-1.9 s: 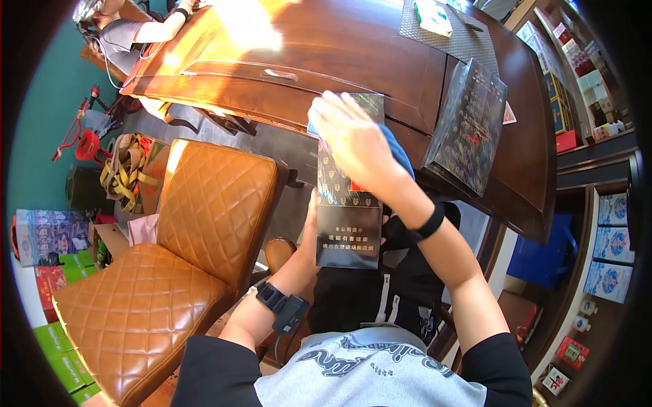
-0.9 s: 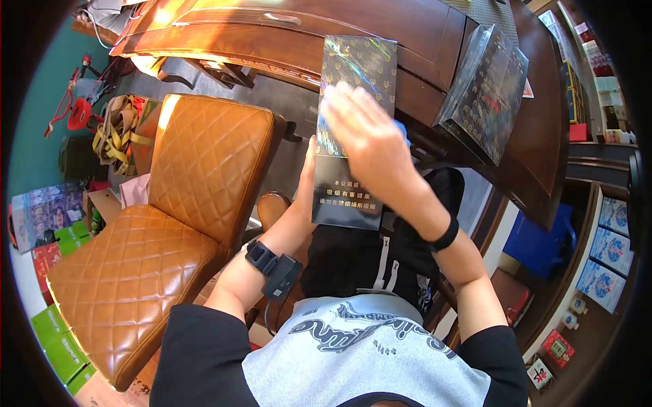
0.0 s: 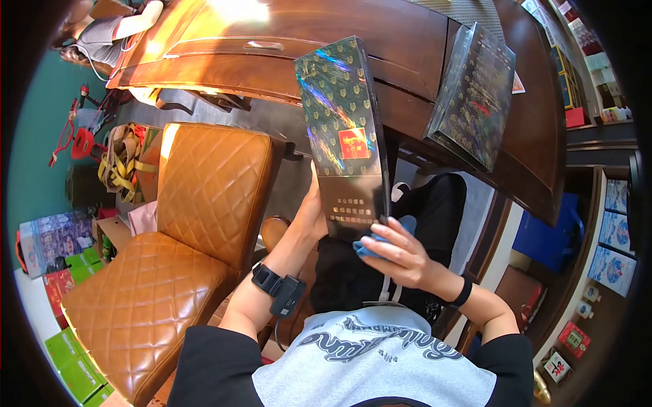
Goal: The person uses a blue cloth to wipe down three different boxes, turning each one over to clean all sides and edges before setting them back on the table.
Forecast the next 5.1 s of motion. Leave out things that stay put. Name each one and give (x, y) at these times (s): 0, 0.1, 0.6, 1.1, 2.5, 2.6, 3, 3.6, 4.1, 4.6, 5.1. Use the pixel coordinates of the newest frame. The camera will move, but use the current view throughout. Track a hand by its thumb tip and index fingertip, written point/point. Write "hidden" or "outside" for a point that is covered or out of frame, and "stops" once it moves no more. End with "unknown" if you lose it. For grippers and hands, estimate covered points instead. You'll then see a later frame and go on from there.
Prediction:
dark gold-patterned cigarette carton: (343, 140) (353, 143) (361, 150) (352, 155) (341, 159) (342, 162) (341, 149) (370, 156) (353, 164) (365, 156) (358, 168)
blue cloth: (369, 246) (372, 248) (323, 254) (319, 216) (322, 91) (311, 144) (352, 216) (385, 225) (375, 90) (389, 211) (433, 154)
left hand: (310, 163)/(357, 162) (313, 164)/(355, 165) (337, 188)/(357, 177) (340, 178)/(364, 166) (318, 186)/(365, 172) (321, 182)/(364, 174) (326, 169)/(358, 161) (321, 168)/(366, 164) (302, 160)/(360, 149) (295, 173)/(335, 157) (316, 170)/(355, 161)
right hand: (374, 262)/(365, 257) (364, 273)/(353, 269) (351, 264)/(335, 255) (342, 231)/(325, 216) (337, 110)/(321, 96) (330, 166)/(313, 153) (314, 279)/(300, 263) (303, 259)/(291, 243) (385, 107)/(372, 86) (317, 219)/(305, 190) (388, 101)/(386, 69)

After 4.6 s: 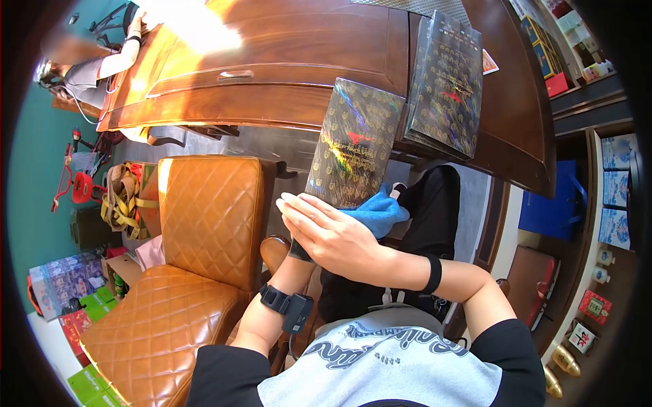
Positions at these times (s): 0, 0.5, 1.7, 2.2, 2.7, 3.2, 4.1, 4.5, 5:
dark gold-patterned cigarette carton: (348, 165) (342, 178) (349, 170) (356, 163) (344, 174) (344, 172) (339, 175) (351, 166) (358, 165)
blue cloth: (375, 216) (409, 152) (387, 186) (365, 230) (405, 146) (363, 107) (406, 154) (375, 210) (375, 199)
left hand: (284, 192)/(320, 171) (302, 186)/(339, 172) (301, 188)/(322, 176) (302, 192)/(320, 182) (302, 186)/(330, 174) (307, 189)/(331, 182) (317, 190)/(337, 169) (316, 193)/(329, 180) (305, 193)/(321, 180)
right hand: (307, 233)/(291, 207) (357, 109)/(349, 78) (317, 179)/(300, 156) (301, 256)/(282, 235) (344, 105)/(332, 80) (372, 129)/(363, 100) (342, 127)/(331, 98) (310, 219)/(290, 202) (308, 208)/(294, 181)

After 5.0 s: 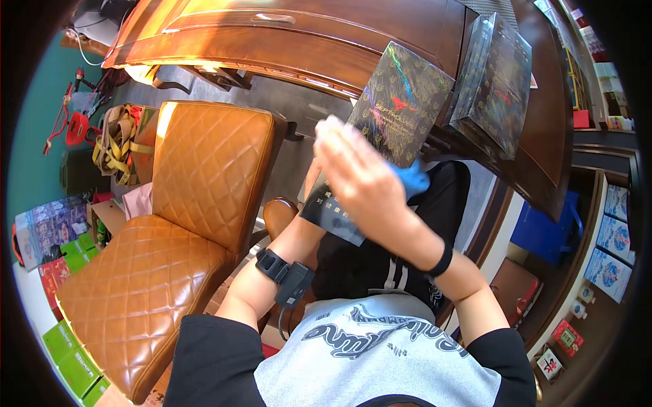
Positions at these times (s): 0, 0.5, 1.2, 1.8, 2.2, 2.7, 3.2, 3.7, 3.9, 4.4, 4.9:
dark gold-patterned cigarette carton: (385, 140) (381, 142) (399, 150) (397, 151) (398, 150) (397, 147) (412, 150) (440, 191) (446, 209) (424, 214) (430, 212)
blue cloth: (410, 180) (391, 217) (453, 196) (442, 211) (428, 223) (437, 217) (510, 181) (519, 175) (530, 184) (467, 254) (454, 255)
left hand: (323, 158)/(342, 147) (322, 151)/(360, 149) (379, 183)/(392, 174) (389, 181)/(386, 167) (388, 180)/(384, 164) (387, 179)/(382, 162) (393, 201)/(381, 179) (401, 215)/(399, 187) (402, 215)/(405, 190) (391, 202)/(397, 183) (400, 215)/(401, 184)
right hand: (334, 175)/(326, 142) (334, 253)/(309, 232) (471, 174)/(460, 154) (465, 182)/(451, 169) (443, 195)/(433, 177) (447, 194)/(440, 176) (510, 171)/(530, 158) (522, 152)/(535, 144) (525, 165)/(537, 157) (455, 279)/(466, 265) (448, 265)/(454, 272)

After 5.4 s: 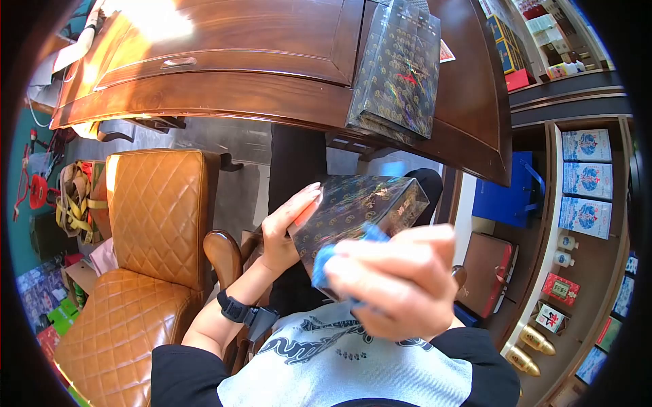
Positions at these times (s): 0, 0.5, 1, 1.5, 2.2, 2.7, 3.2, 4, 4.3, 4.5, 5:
dark gold-patterned cigarette carton: (357, 219) (350, 212) (355, 226) (341, 227) (314, 189) (329, 175) (364, 205) (311, 192) (304, 191) (298, 195) (303, 174)
blue cloth: (344, 256) (352, 239) (427, 195) (401, 202) (344, 221) (370, 189) (411, 257) (404, 183) (352, 93) (312, 97) (300, 258)
left hand: (324, 226)/(316, 195) (325, 225)/(316, 195) (324, 222)/(317, 194) (317, 218)/(311, 190) (311, 217)/(304, 205) (307, 216)/(305, 197) (329, 239)/(330, 200) (283, 193)/(316, 209) (269, 173)/(306, 196) (268, 170)/(307, 194) (267, 170)/(309, 187)
right hand: (351, 270)/(341, 261) (357, 265)/(350, 251) (407, 179)/(422, 166) (402, 168)/(383, 161) (325, 172)/(324, 169) (359, 158)/(361, 152) (363, 254)/(383, 176) (423, 130)/(397, 79) (343, 56)/(339, 34) (298, 86)/(292, 75) (297, 300)/(269, 287)

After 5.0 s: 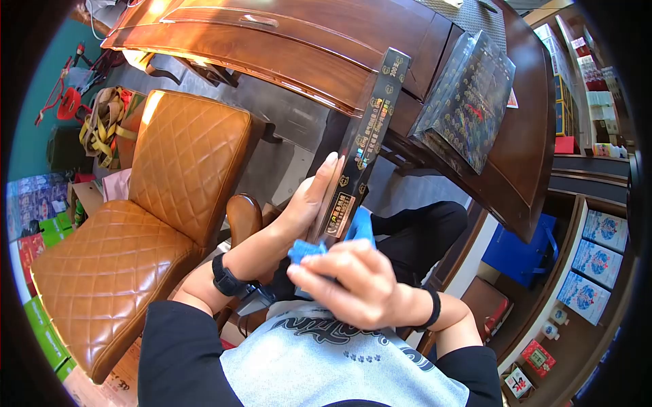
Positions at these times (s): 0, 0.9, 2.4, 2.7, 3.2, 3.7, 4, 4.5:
dark gold-patterned cigarette carton: (357, 168) (355, 168) (346, 177) (352, 189) (349, 207) (351, 214) (352, 214) (350, 209)
blue cloth: (336, 247) (318, 207) (343, 228) (335, 249) (370, 238) (374, 254) (379, 264) (380, 259)
left hand: (325, 152)/(357, 182) (322, 156)/(355, 171) (332, 153)/(356, 169) (329, 151)/(362, 185) (336, 159)/(376, 183) (337, 158)/(377, 185) (333, 155)/(372, 181) (331, 157)/(370, 185)
right hand: (317, 288)/(297, 267) (323, 223)/(311, 212) (337, 223)/(332, 214) (325, 268)/(318, 247) (362, 251)/(358, 237) (363, 272)/(362, 262) (357, 286)/(361, 274) (355, 285)/(356, 270)

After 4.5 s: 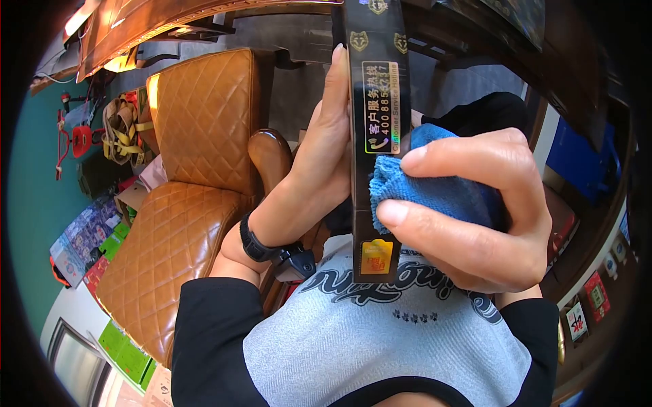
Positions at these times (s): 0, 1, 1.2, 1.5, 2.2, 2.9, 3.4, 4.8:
dark gold-patterned cigarette carton: (377, 114) (380, 112) (380, 112) (381, 109) (390, 111) (391, 111) (388, 107) (383, 90)
blue cloth: (426, 188) (427, 187) (428, 188) (419, 191) (437, 185) (446, 210) (450, 194) (441, 161)
left hand: (327, 52)/(397, 76) (322, 47)/(395, 71) (320, 50)/(394, 72) (332, 59)/(391, 77) (331, 61)/(401, 86) (342, 71)/(392, 75) (327, 60)/(396, 74) (326, 52)/(388, 75)
right hand: (396, 229)/(382, 218) (397, 218)/(386, 216) (397, 220)/(387, 216) (400, 218)/(397, 206) (405, 219)/(392, 210) (398, 280)/(377, 278) (393, 285)/(380, 248) (387, 249)/(361, 250)

